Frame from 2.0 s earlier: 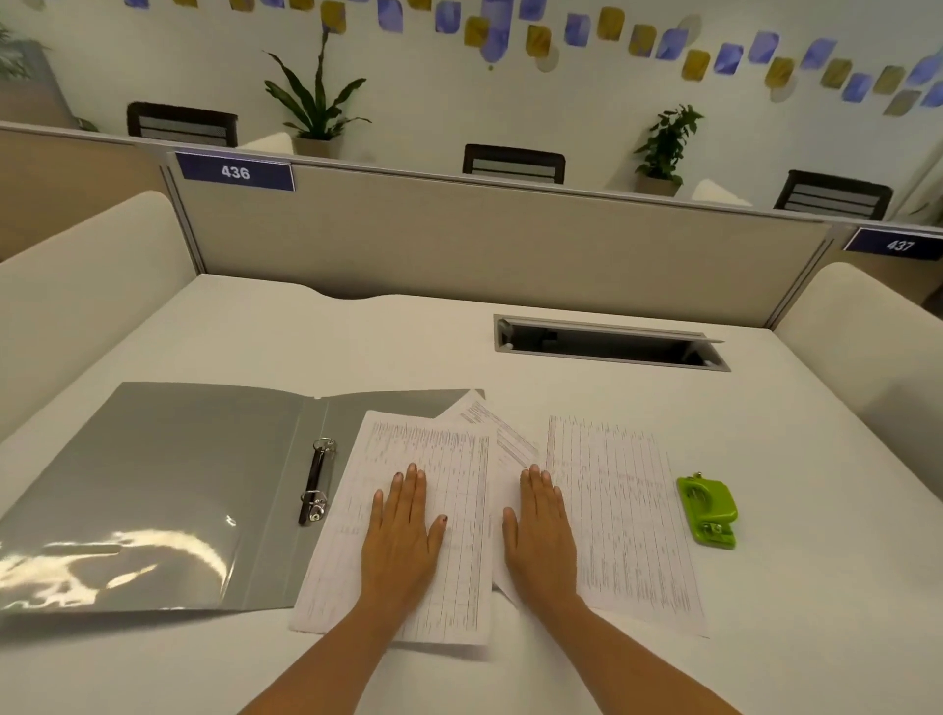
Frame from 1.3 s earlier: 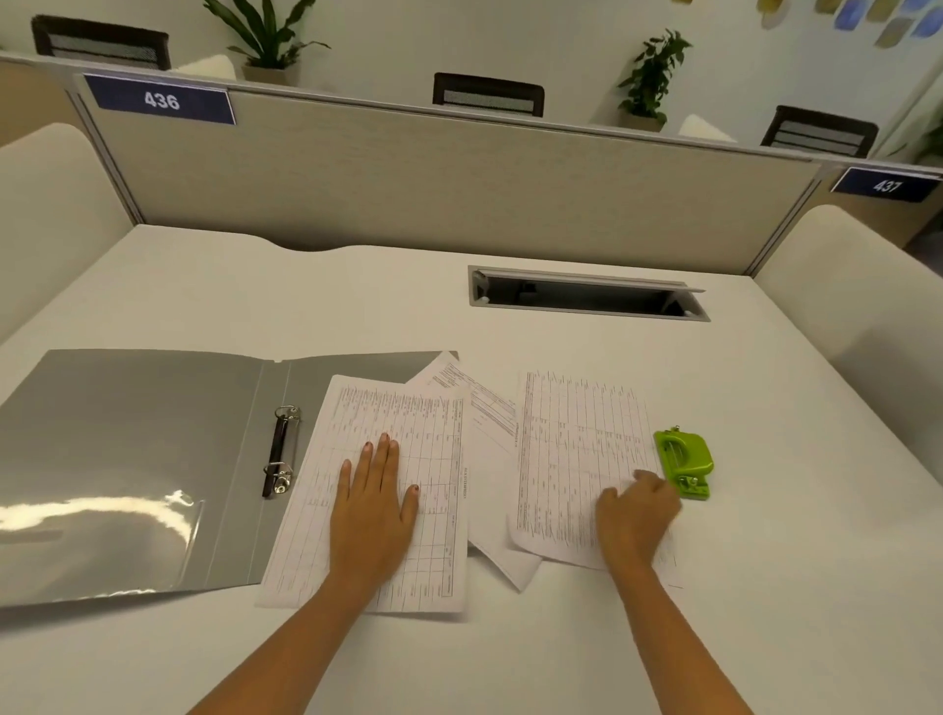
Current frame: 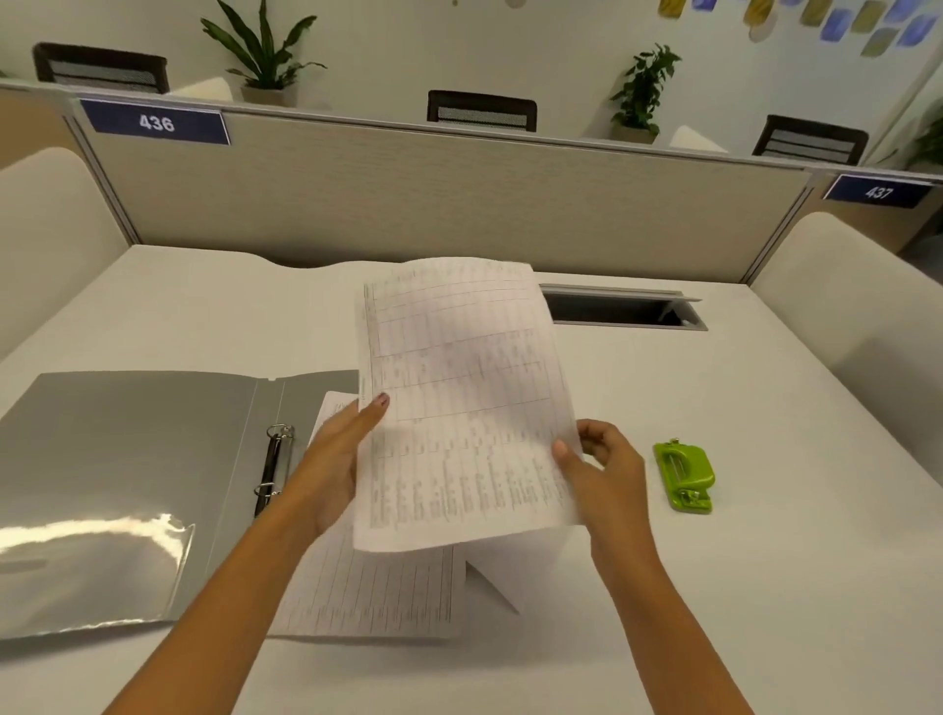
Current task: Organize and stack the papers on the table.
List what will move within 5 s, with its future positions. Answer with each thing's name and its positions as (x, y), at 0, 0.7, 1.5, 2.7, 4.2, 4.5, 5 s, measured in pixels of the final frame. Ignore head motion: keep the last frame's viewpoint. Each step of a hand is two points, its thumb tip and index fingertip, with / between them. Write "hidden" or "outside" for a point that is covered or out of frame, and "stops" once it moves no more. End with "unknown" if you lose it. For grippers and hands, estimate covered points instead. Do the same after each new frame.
printed table sheet: (463, 401) (387, 446) (379, 468) hidden hidden hidden hidden
mostly blank form sheet: (508, 568) (509, 497) (527, 383) (397, 483) (434, 348) (433, 398) (384, 415)
left hand: (391, 402)/(405, 392) (334, 466)/(328, 434) (327, 485)/(322, 456) (347, 480)/(344, 461) (353, 387)/(334, 355) (355, 409)/(331, 372) (317, 402)/(318, 386)
right hand: (556, 439)/(567, 425) (517, 477)/(570, 437) (576, 376)/(594, 362) (459, 491)/(482, 470) (497, 416)/(516, 399) (496, 421)/(515, 406) (501, 449)/(512, 441)

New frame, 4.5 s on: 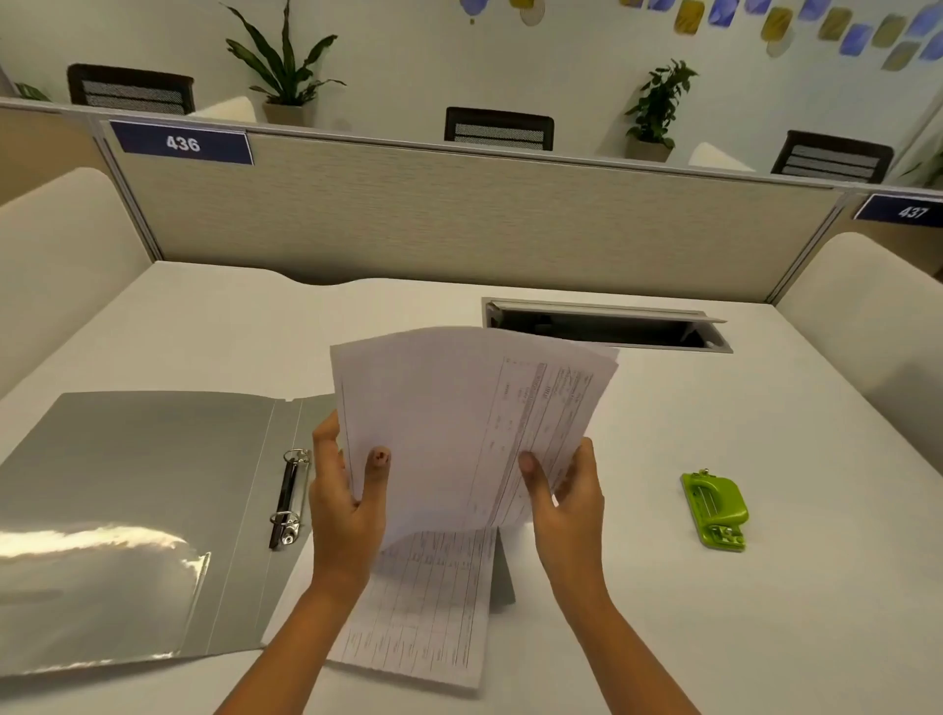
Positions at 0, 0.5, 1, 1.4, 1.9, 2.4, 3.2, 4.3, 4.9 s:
mostly blank form sheet: (460, 435) (405, 446) (350, 500) (339, 512) (364, 513) hidden hidden hidden hidden
printed table sheet: (413, 590) (413, 590) (459, 541) (458, 531) (427, 364) (415, 495) (478, 477) (643, 385) (868, 397)
left hand: (382, 449)/(357, 408) (338, 432)/(339, 415) (283, 477)/(287, 468) (274, 487)/(275, 476) (311, 471)/(315, 464) (357, 483)/(358, 469) (405, 457)/(393, 414) (507, 403)/(485, 380) (568, 401)/(571, 384)
right hand: (523, 456)/(543, 441) (525, 482)/(537, 474) (486, 523)/(511, 524) (518, 501)/(516, 490) (570, 343)/(571, 330) (524, 437)/(523, 438) (549, 453)/(556, 427) (616, 441)/(629, 433) (693, 448)/(703, 448)

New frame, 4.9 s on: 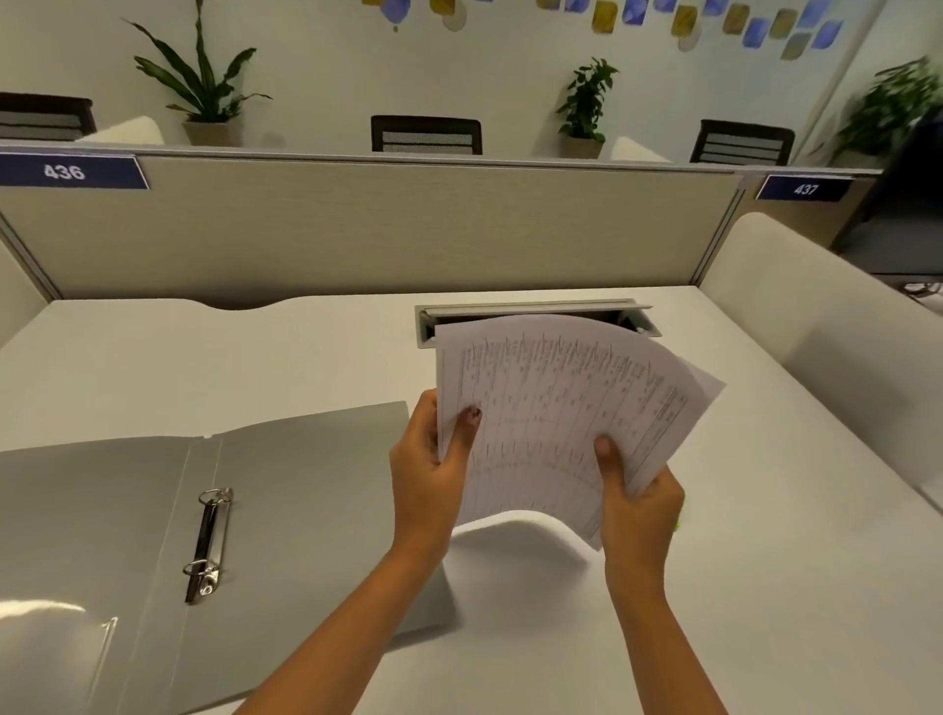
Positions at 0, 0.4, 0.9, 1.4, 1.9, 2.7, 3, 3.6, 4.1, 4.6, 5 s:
printed table sheet: (557, 420) (549, 422) (512, 435) (470, 410) (530, 428) (552, 450) (554, 434) (550, 454) (499, 434) (496, 458) (517, 431)
left hand: (472, 410)/(472, 392) (467, 440)/(462, 415) (436, 434)/(439, 419) (432, 460)/(427, 443) (401, 443)/(412, 446) (466, 463)/(467, 443) (467, 452)/(466, 434) (452, 472)/(461, 458) (389, 401)/(399, 368) (427, 396)/(445, 368) (414, 414)/(408, 379)
right hand: (605, 440)/(616, 438) (589, 463)/(608, 449) (584, 487)/(596, 472) (548, 488)/(559, 451) (621, 473)/(623, 454) (609, 499)/(631, 480) (627, 491)/(633, 480) (608, 520)/(608, 509) (579, 496)/(675, 445) (562, 456)/(557, 444) (594, 474)/(590, 461)

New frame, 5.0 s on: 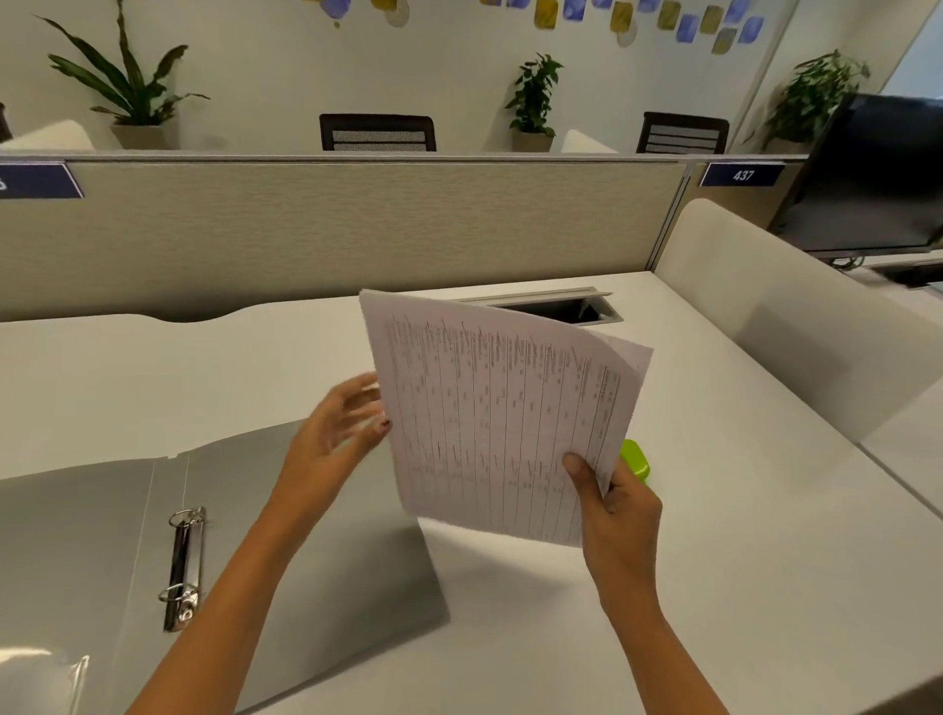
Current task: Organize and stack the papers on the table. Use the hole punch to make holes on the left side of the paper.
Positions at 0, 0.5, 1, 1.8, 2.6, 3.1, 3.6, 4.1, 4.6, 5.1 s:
printed table sheet: (498, 420) (526, 398) (522, 414) (510, 416) (510, 424) (510, 452) (503, 472) (526, 486) (544, 493) (544, 494)
green hole punch: (634, 461) (634, 461) (634, 461) (634, 461) (634, 461) (634, 461) (634, 461) (625, 440) (633, 432) (630, 431)
left hand: (395, 412)/(384, 378) (428, 427)/(422, 413) (434, 453)/(444, 434) (420, 448)/(431, 456) (420, 462)/(424, 449) (428, 445)/(432, 435) (448, 472)/(454, 453) (475, 482)/(473, 466) (493, 490)/(494, 475) (493, 490)/(496, 474)
right hand: (575, 455)/(570, 442) (589, 445)/(591, 435) (579, 463)/(586, 444) (559, 482)/(567, 459) (561, 497)/(567, 475) (572, 493)/(592, 461) (611, 487)/(625, 458) (641, 461)/(642, 445) (634, 459)/(636, 448) (627, 460)/(631, 449)

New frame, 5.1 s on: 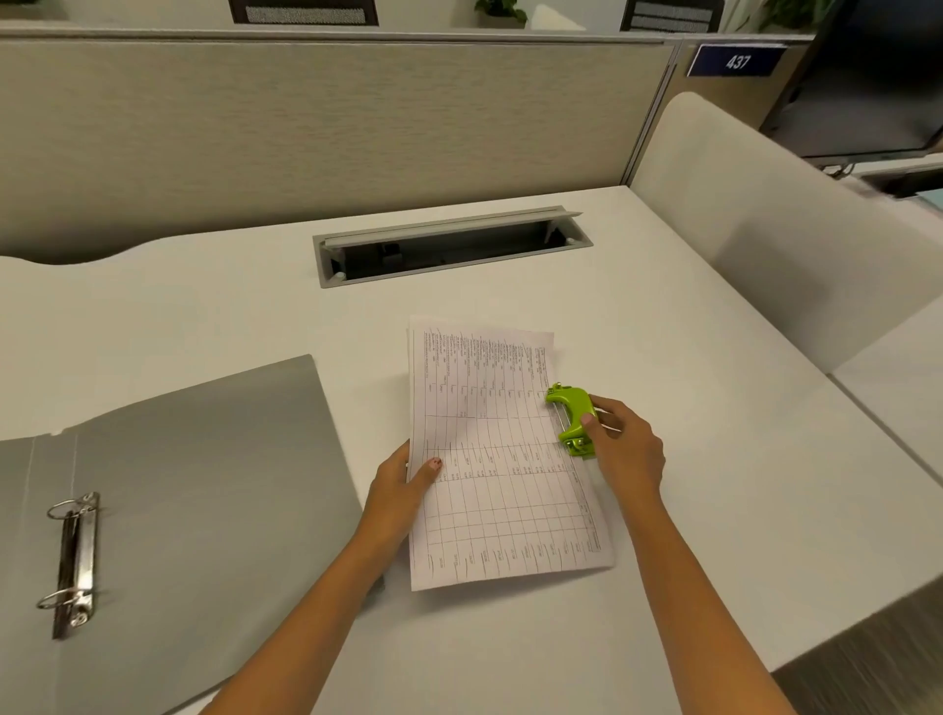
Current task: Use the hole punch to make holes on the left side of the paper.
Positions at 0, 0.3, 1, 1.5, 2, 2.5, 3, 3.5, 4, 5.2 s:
printed table sheet: (495, 454) (491, 455) (487, 455) (486, 458) (489, 466) (487, 468) (486, 469) (484, 468) (486, 470) (415, 395)
left hand: (438, 454)/(441, 435) (436, 451)/(436, 432) (432, 458)/(432, 439) (432, 461)/(434, 445) (431, 464)/(433, 447) (431, 464)/(433, 449) (432, 464)/(432, 450) (431, 464)/(433, 449) (432, 463)/(432, 448) (358, 383)/(368, 356)
right hand: (588, 411)/(593, 398) (585, 412)/(591, 399) (579, 414)/(587, 404) (569, 411)/(577, 409) (568, 417)/(583, 422) (571, 423)/(586, 426) (561, 419)/(598, 410) (566, 422)/(606, 418) (562, 421)/(602, 417) (441, 350)/(406, 307)

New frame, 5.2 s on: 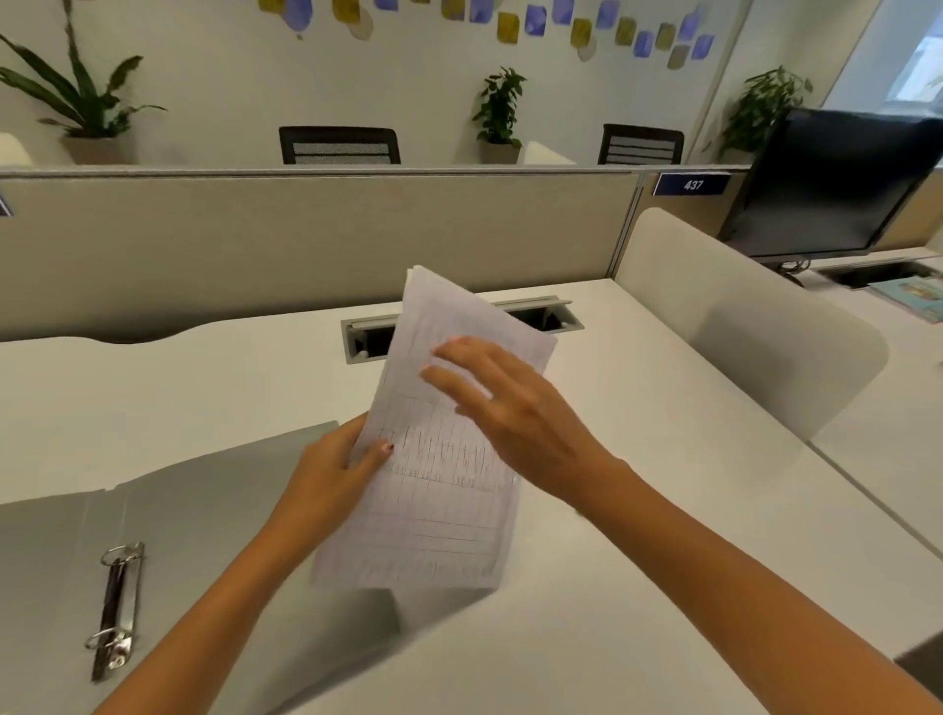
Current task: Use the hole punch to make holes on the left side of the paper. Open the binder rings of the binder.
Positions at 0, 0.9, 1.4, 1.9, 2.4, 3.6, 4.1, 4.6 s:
printed table sheet: (439, 439) (415, 448) (462, 478) (476, 518) (469, 520) (477, 518) stops
left hand: (392, 432)/(399, 411) (324, 438)/(288, 433) (371, 493)/(374, 485) (406, 525)/(398, 521) (406, 526)/(392, 518) (250, 555)/(257, 551) (61, 684)/(67, 670) (36, 680)/(51, 664)
right hand: (459, 404)/(434, 369) (494, 394)/(499, 385) (542, 454)/(548, 443) (545, 492)/(551, 478) (539, 502)/(548, 482) (399, 530)/(392, 515) (240, 630)/(226, 619) (185, 647)/(169, 636)

